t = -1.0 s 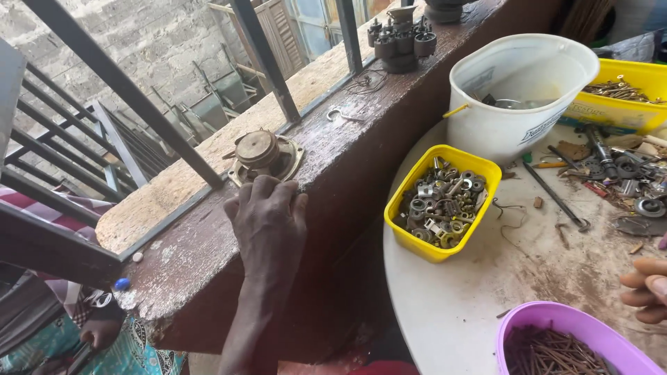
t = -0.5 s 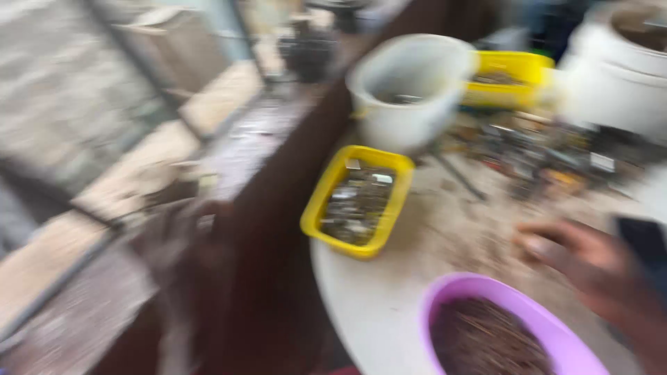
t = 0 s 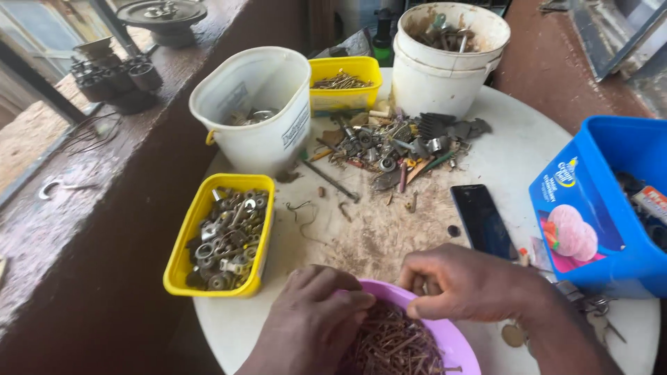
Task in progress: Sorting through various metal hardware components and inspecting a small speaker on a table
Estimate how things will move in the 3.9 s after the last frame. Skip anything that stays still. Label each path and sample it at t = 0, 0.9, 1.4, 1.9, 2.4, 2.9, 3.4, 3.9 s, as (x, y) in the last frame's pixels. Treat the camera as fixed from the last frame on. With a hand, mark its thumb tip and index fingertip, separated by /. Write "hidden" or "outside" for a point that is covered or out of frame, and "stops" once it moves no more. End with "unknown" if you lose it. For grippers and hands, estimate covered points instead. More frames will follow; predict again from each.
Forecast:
round dark metal disc: hidden (461, 279) (461, 279) (461, 279) (461, 279) (461, 279) (467, 275) (395, 254)
left hand: (367, 309)/(374, 299) (398, 235)/(398, 239) (386, 228)/(395, 227) (382, 225)/(392, 224) (369, 205)/(374, 202) (367, 205)/(373, 203) (367, 209)/(376, 202) (359, 201)/(364, 197)
right hand: (410, 311)/(407, 304) (434, 188)/(427, 179) (415, 237)/(406, 225) (401, 299)/(394, 287) (400, 198)/(398, 201) (445, 258)/(444, 257) (469, 280)/(465, 255) (399, 246)/(383, 229)

